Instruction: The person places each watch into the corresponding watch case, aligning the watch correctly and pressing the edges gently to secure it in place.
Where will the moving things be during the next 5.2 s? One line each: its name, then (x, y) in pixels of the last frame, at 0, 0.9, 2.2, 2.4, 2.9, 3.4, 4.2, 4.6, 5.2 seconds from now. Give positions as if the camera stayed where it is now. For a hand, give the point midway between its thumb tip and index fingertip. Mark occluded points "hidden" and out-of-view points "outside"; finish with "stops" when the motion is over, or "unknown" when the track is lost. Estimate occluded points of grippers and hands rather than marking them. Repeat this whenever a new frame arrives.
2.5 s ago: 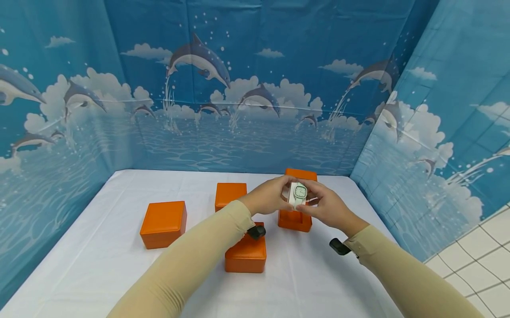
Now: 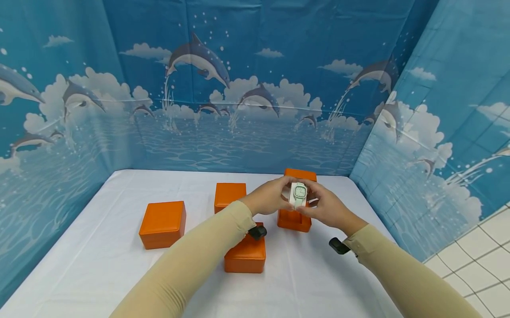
white watch on a cushion: (299, 194) (300, 197) (297, 208) stops
left hand: (304, 194) (306, 196) (301, 214) stops
right hand: (304, 194) (311, 197) (306, 210) stops

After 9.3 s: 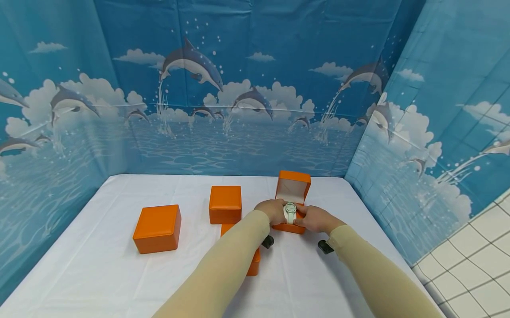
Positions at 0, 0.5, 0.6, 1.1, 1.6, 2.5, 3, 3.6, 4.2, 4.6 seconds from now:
left hand: (295, 214) (295, 214) (295, 214) (295, 212) (285, 188) (292, 172) (291, 176) (292, 181) (292, 186) (291, 189)
right hand: (301, 214) (301, 213) (301, 213) (302, 213) (316, 196) (315, 178) (315, 181) (314, 186) (313, 190) (312, 194)

